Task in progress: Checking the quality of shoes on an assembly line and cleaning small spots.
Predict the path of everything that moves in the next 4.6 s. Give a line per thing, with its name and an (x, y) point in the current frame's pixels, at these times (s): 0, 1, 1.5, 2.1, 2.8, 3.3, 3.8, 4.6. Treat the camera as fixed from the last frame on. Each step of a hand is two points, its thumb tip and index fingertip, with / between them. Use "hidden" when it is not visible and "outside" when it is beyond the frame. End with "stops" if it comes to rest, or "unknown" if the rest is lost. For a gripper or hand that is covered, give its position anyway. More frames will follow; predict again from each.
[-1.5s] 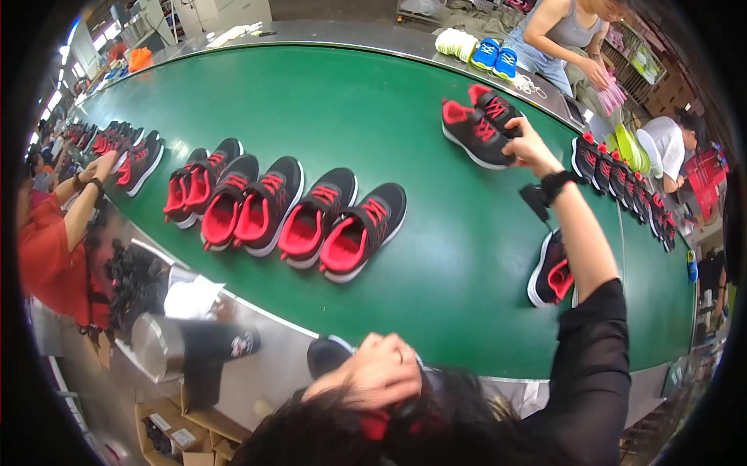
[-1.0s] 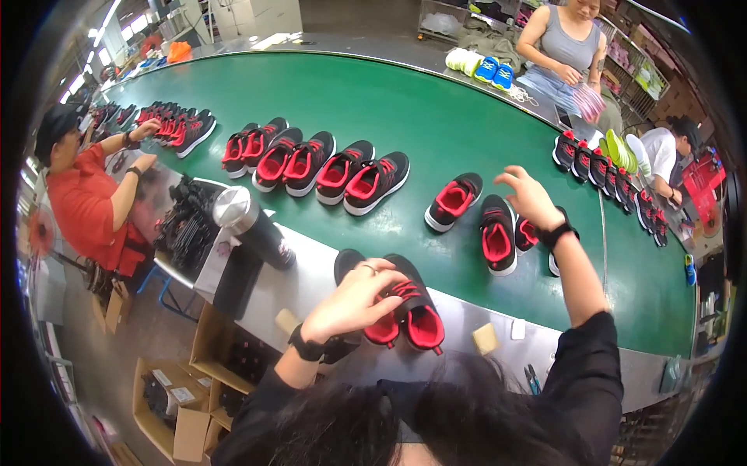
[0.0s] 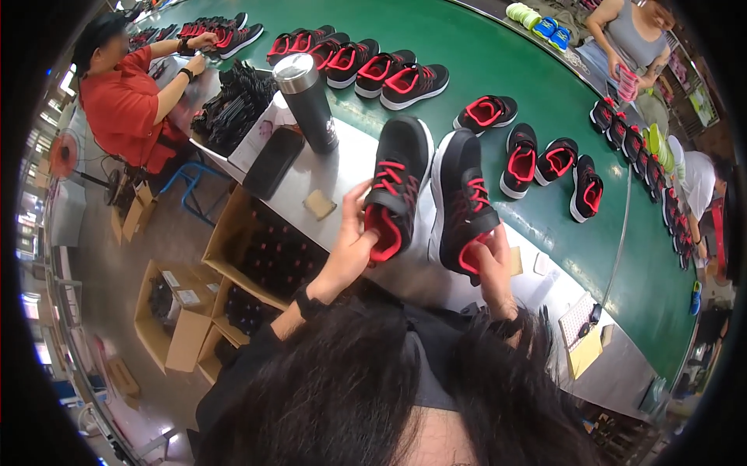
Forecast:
black and red sneaker: (397, 186) (410, 226) (410, 217) (517, 108) (515, 160) stops
black and red sneaker: (462, 204) (440, 232) (446, 235) (518, 150) stops
black and red sneaker: (486, 114) (486, 114) (486, 108) (576, 119) (455, 247) (474, 275) (461, 292) (505, 312)
black and red sneaker: (518, 161) (518, 161) (517, 132) (595, 134) (498, 246) (533, 277) (545, 315) (619, 252)
left hand: (377, 234)/(374, 183) (405, 259)/(389, 218) (428, 298)/(425, 272) (460, 140)/(460, 102) (421, 263)/(417, 226) (422, 275)/(428, 233) (406, 298)/(425, 263) (443, 308)/(439, 279)
right hand: (471, 242)/(473, 212) (482, 256)/(485, 224) (483, 130)/(481, 107) (545, 154)/(564, 143) (486, 262)/(501, 233) (525, 282)/(521, 258) (510, 311)/(521, 279) (528, 287)/(529, 262)

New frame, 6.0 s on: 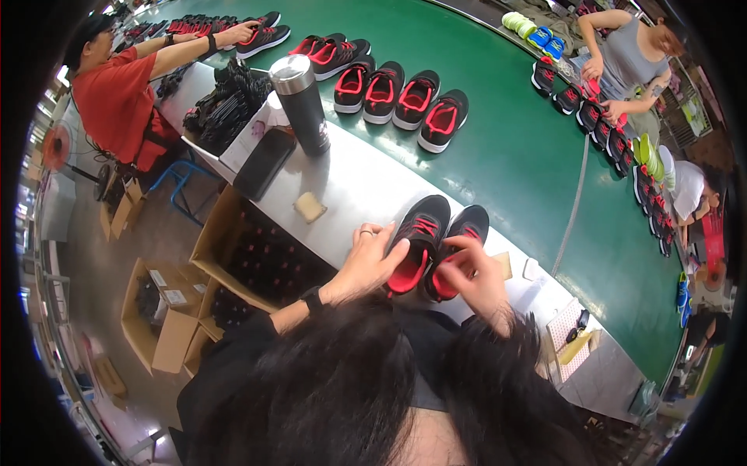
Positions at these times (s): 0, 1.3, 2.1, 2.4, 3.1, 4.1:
black and red sneaker: (417, 242) (380, 225) (380, 234) (400, 218) (426, 116) (426, 116)
black and red sneaker: (460, 248) (459, 240) (445, 247) (455, 234) (442, 241) (458, 133)
left hand: (403, 244)/(390, 224) (344, 260)/(356, 212) (364, 267)/(356, 215) (378, 250)/(378, 223) (361, 245)/(362, 235) (409, 195)/(405, 201)
right hand: (443, 270)/(450, 244) (471, 270)/(477, 227) (455, 286)/(477, 244) (478, 257)/(469, 240) (447, 284)/(458, 262) (533, 91)/(547, 92)

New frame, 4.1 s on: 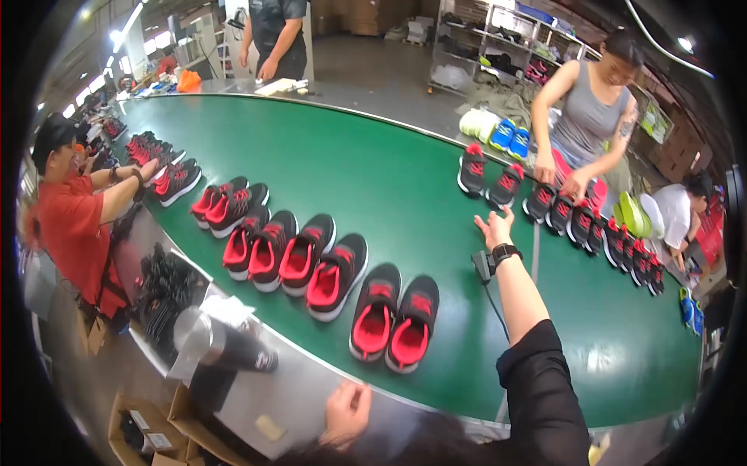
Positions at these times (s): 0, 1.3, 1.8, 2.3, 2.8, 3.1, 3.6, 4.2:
black and red sneaker: (472, 170) (411, 402) (418, 417) (405, 439) outside outside outside outside
black and red sneaker: (505, 186) (505, 186) (464, 392) (474, 391) (464, 416) (465, 425) (486, 417) (497, 452)
left hand: (369, 389)/(366, 393) (389, 458)/(376, 434) (401, 463)/(404, 438) outside/(381, 456) outside outside outside outside
right hand: (492, 211)/(507, 205) (488, 405)/(469, 393) (476, 456)/(481, 431) outside/(493, 439) outside/(489, 464) outside/(495, 451) outside/(513, 451) outside

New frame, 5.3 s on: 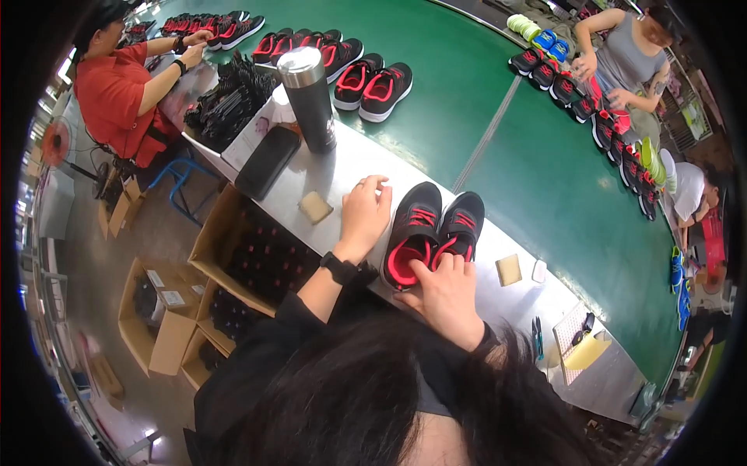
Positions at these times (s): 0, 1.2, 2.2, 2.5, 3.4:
black and red sneaker: (412, 235) (404, 108) stops
black and red sneaker: (459, 233) (440, 119) stops
black and red sneaker: (525, 62) (519, 52) (461, 227) (469, 232) (472, 249)
black and red sneaker: (544, 75) (539, 65) (495, 261) (497, 258) (515, 263)
left hand: (389, 190)/(386, 183) (333, 250)/(334, 259) (436, 260)/(416, 235) (436, 263)/(425, 237) (397, 285)/(403, 236)
right hand: (405, 293)/(417, 262) (513, 65)/(529, 72) (510, 251)/(513, 228) (498, 285)/(506, 256) (514, 297)/(531, 259)

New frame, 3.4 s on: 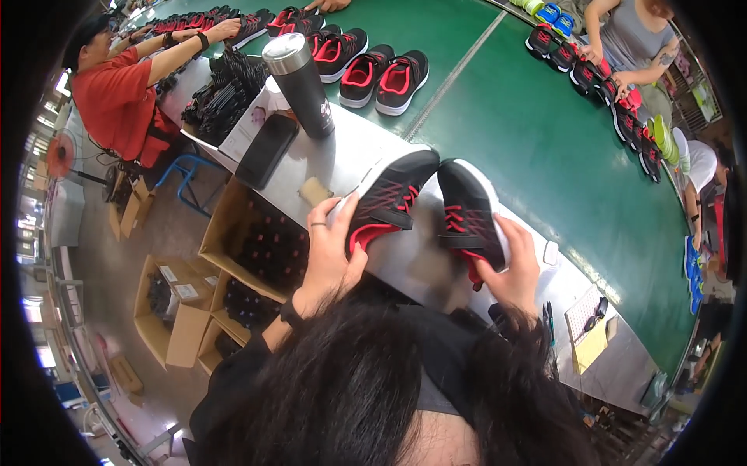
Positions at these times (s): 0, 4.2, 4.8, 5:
black and red sneaker: (388, 198) (446, 73) stops
black and red sneaker: (472, 219) (483, 96) stops
black and red sneaker: (540, 42) (536, 148) (457, 257) (456, 258)
black and red sneaker: (563, 56) (551, 197) (513, 269) (508, 267)
right hand: (483, 258)/(496, 215) (553, 180)/(542, 174) (516, 290)/(537, 264) (511, 293)/(531, 263)

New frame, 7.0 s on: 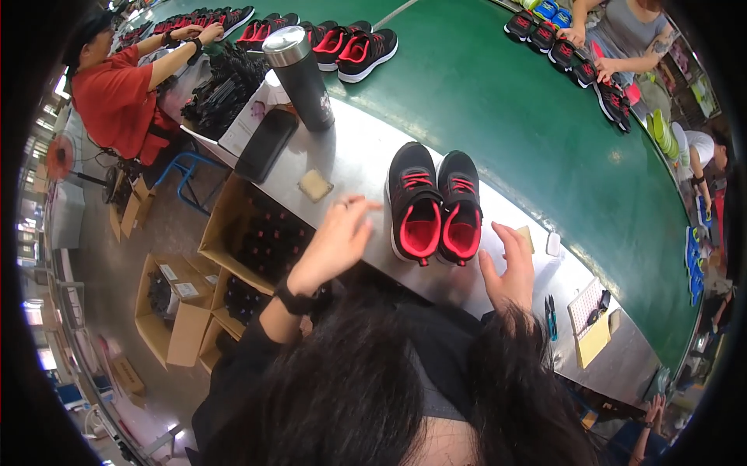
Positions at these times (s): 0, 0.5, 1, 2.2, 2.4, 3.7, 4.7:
black and red sneaker: (413, 202) (411, 201) (420, 81) (381, 61) stops
black and red sneaker: (459, 207) (458, 198) (458, 102) (414, 70) stops
black and red sneaker: (521, 26) (521, 26) (521, 26) (491, 28) (504, 55) (459, 221) (456, 238)
black and red sneaker: (543, 36) (543, 36) (543, 36) (518, 32) (527, 50) (506, 223) (505, 243)
left hand: (369, 222)/(376, 207) (383, 71)/(389, 69) (381, 149)/(381, 151) (476, 211)/(481, 211) (488, 183)/(493, 177) (436, 254)/(450, 228) (429, 252)/(419, 220)
right hand: (481, 254)/(492, 224) (419, 270)/(423, 234) (418, 99)/(430, 83) (504, 39)/(519, 38) (518, 70)/(527, 61) (512, 263)/(504, 234) (530, 260)/(533, 235)

